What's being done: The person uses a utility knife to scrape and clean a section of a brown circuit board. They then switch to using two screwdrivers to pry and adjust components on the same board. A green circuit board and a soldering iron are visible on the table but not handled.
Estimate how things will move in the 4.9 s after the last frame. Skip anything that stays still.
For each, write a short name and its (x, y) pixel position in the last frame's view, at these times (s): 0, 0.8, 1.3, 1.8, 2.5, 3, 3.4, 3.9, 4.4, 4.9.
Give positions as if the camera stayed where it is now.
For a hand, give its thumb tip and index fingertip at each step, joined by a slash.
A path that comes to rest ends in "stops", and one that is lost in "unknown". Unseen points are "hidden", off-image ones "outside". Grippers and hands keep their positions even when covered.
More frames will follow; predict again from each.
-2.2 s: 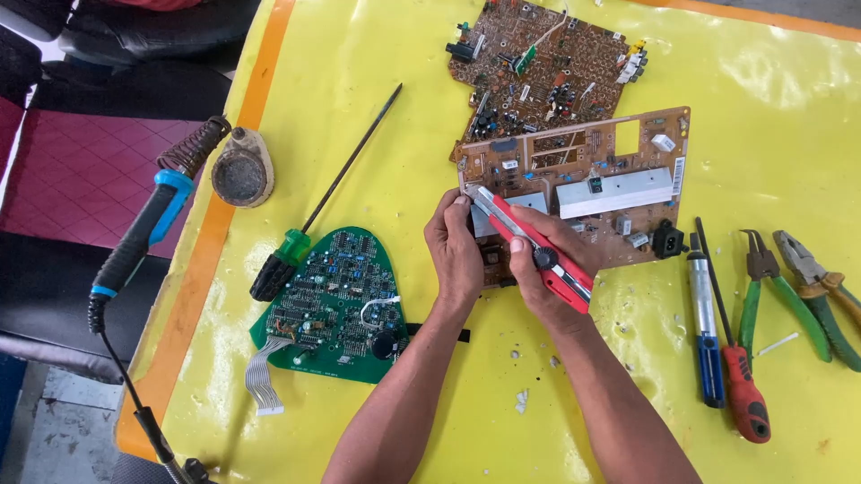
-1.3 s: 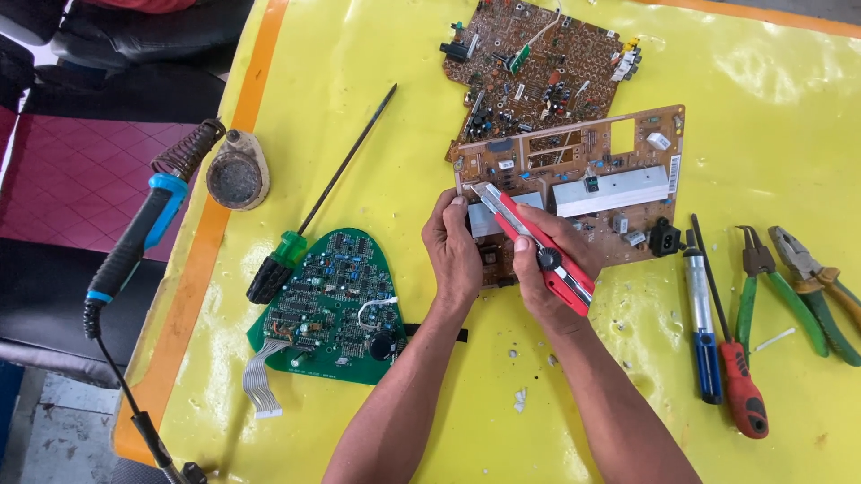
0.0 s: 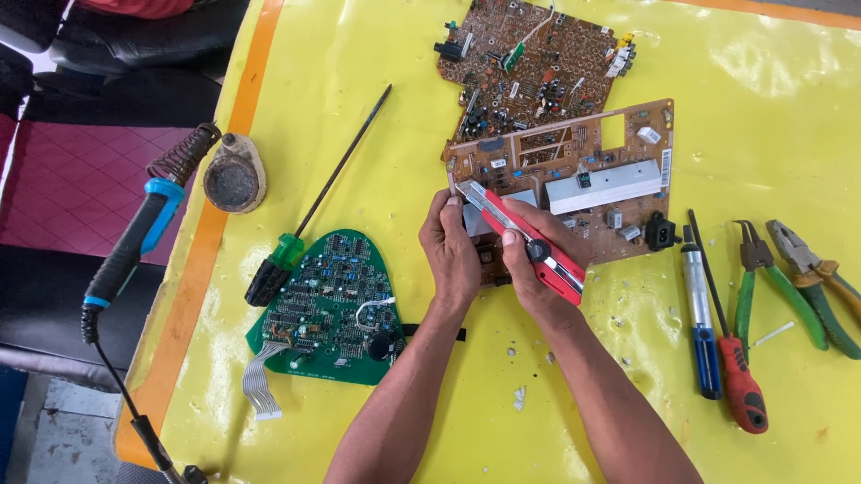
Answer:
red utility knife: (525, 242) (526, 242) (536, 245) (523, 244) (528, 243) (528, 247) (529, 239) (544, 247) (671, 227) (666, 283)
right hand: (506, 234)/(507, 204) (507, 235)/(507, 207) (517, 236)/(514, 207) (505, 237)/(506, 207) (510, 234)/(510, 208) (509, 237)/(509, 211) (508, 233)/(512, 203) (525, 239)/(525, 206) (656, 220)/(654, 178) (646, 267)/(649, 248)

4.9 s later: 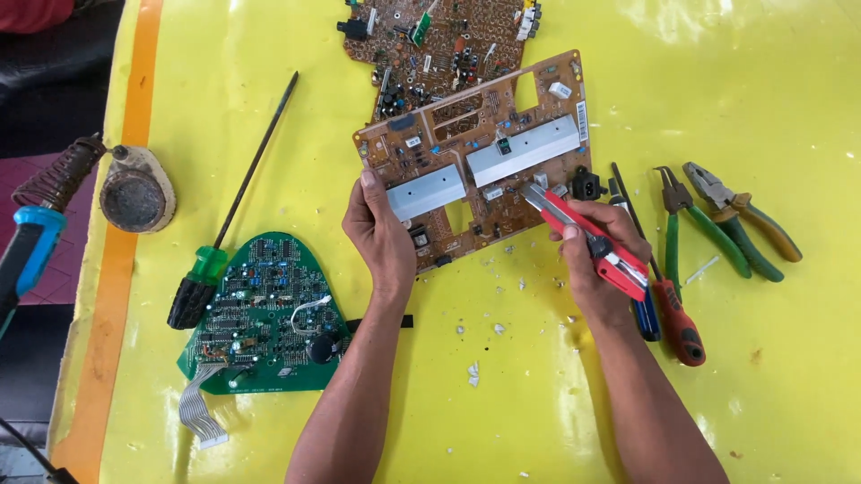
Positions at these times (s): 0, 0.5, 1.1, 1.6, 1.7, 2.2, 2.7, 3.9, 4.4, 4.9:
red utility knife: (591, 241) (594, 241) (578, 242) (583, 242) (589, 237) (581, 242) (575, 234) (556, 238) (565, 232) (551, 231)
left hand: (368, 188)/(396, 188) (373, 184)/(398, 180) (390, 177)/(403, 188) (374, 185)/(399, 188) (381, 178)/(401, 185) (388, 175)/(401, 184) (414, 164)/(377, 155) (451, 195)/(443, 170) stops
right hand: (569, 228)/(571, 209) (575, 230)/(575, 210) (557, 233)/(565, 215) (559, 229)/(564, 209) (565, 228)/(573, 204) (558, 231)/(564, 209) (550, 226)/(558, 203) (528, 233)/(535, 209) (541, 223)/(548, 199) (523, 221)/(532, 195)

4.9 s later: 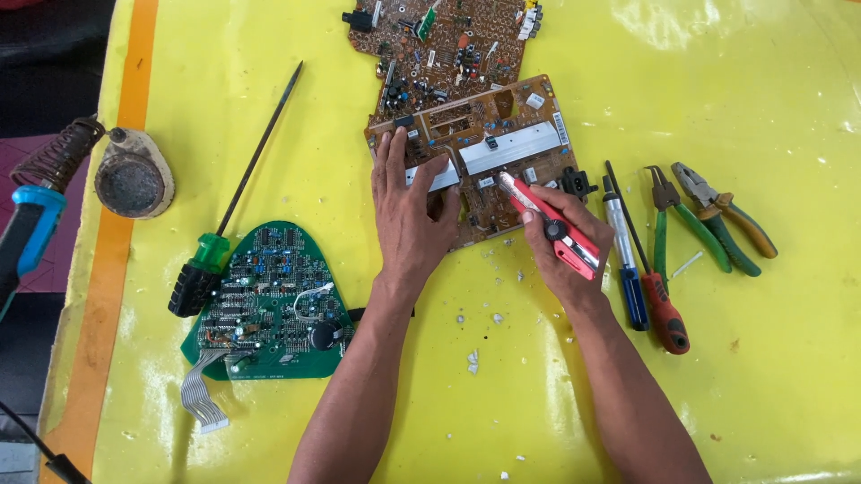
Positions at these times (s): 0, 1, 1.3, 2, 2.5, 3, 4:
red utility knife: (552, 225) (569, 223) (576, 232) (570, 225) (577, 223) (574, 221) (575, 234)
left hand: (451, 191)/(445, 163) (450, 203)/(440, 160) (448, 200)/(440, 158) (449, 198)/(440, 156) (449, 198)/(441, 159) (450, 192)/(436, 155) (436, 236)/(410, 157)
right hand: (525, 215)/(534, 190) (546, 215)/(552, 193) (554, 219)/(561, 198) (545, 215)/(553, 192) (557, 209)/(560, 189) (548, 209)/(553, 191) (556, 221)/(554, 205)

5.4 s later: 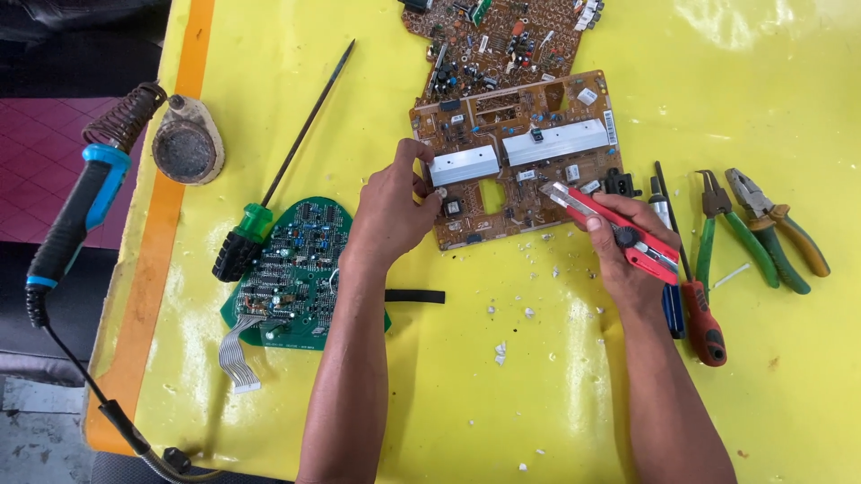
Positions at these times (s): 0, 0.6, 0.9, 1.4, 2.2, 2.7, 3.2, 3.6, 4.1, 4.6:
red utility knife: (615, 231) (629, 229) (634, 228) (612, 236) (616, 237) (613, 231) (613, 228) (612, 223) (609, 223) (601, 213)
left hand: (433, 200)/(428, 159) (462, 201)/(434, 160) (467, 220)/(440, 160) (452, 204)/(433, 141) (477, 226)/(436, 139) (492, 225)/(505, 158) (503, 209)/(502, 183) (512, 188)/(500, 182) (519, 187)/(501, 187) (521, 183)/(500, 186)
right hand: (595, 218)/(599, 200) (605, 212)/(605, 200) (617, 210)/(618, 199) (585, 222)/(590, 209) (587, 223)/(588, 212) (587, 215)/(595, 199) (585, 214)/(596, 196) (592, 206)/(600, 188) (579, 209)/(589, 187) (574, 200)/(582, 178)

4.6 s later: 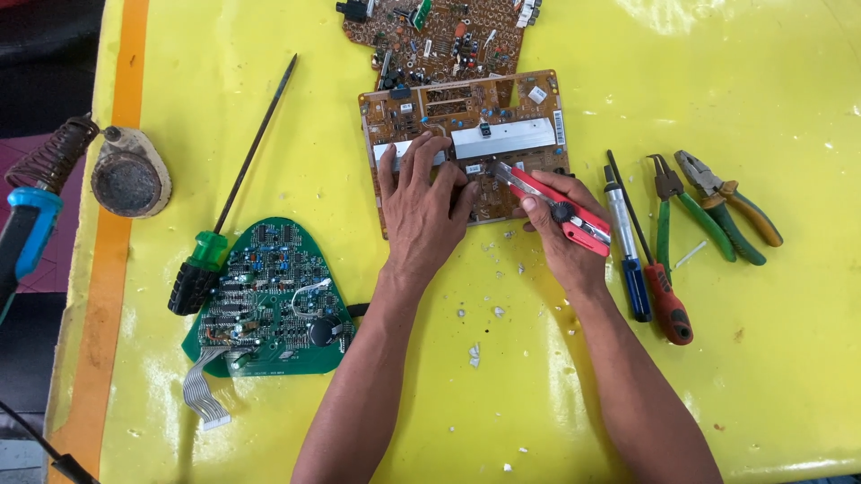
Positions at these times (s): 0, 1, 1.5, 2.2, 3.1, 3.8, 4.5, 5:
red utility knife: (556, 207) (559, 212) (563, 211) (562, 224) (559, 224) (553, 231) (545, 232) (684, 190)
left hand: (477, 184)/(456, 189) (483, 184)/(483, 154) (489, 168)/(487, 166) (479, 175)/(486, 157) (461, 198)/(453, 197) (451, 209)/(457, 198) (461, 210)/(458, 190) (565, 266)/(600, 244)
right hand: (528, 197)/(534, 174) (538, 198)/(544, 180) (545, 196)/(551, 177) (540, 206)/(543, 190) (534, 209)/(536, 195) (524, 216)/(524, 203) (518, 219)/(521, 202) (703, 173)/(689, 155)

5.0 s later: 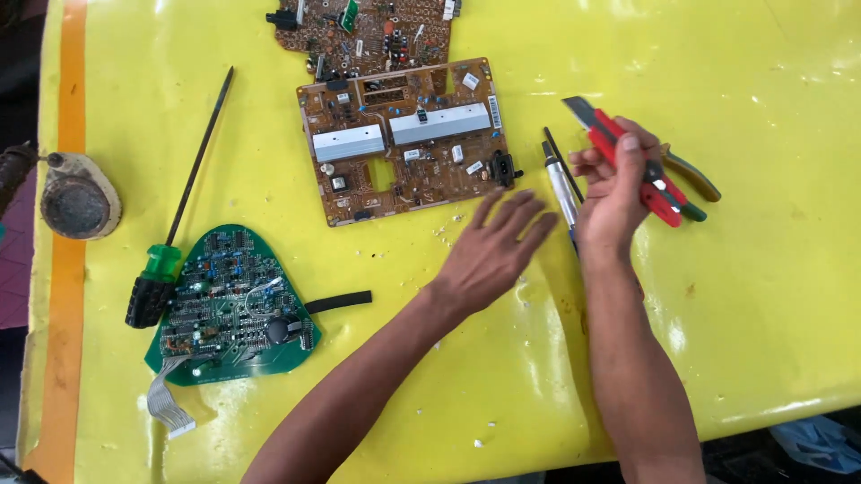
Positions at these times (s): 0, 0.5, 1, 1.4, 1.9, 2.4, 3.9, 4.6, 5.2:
red utility knife: (630, 161) (637, 170) (580, 187) (555, 194) stops
blue and silver desoldering pump: (565, 206) (583, 231) (571, 259) (528, 272) (349, 212) (289, 203) (332, 180) stops
red-handled screwdriver: (609, 240) (609, 240) (609, 240) (609, 246) (655, 247) (592, 160) (538, 214) (528, 220) (525, 230)
left hand: (525, 245)/(553, 220) (577, 234)/(590, 237) (541, 258)/(583, 258) (532, 256)/(550, 245) (386, 200)/(383, 177) (354, 192)/(345, 172) (391, 182)/(374, 167) (394, 180)/(376, 165) (396, 181)/(385, 165)
right hand: (634, 141)/(623, 125) (603, 186)/(618, 138) (607, 193)/(575, 161) (597, 261)/(629, 226) (656, 275)/(637, 243) (545, 146)/(564, 153) (503, 187)/(486, 187) (494, 191)/(478, 186) (478, 190)/(463, 190)

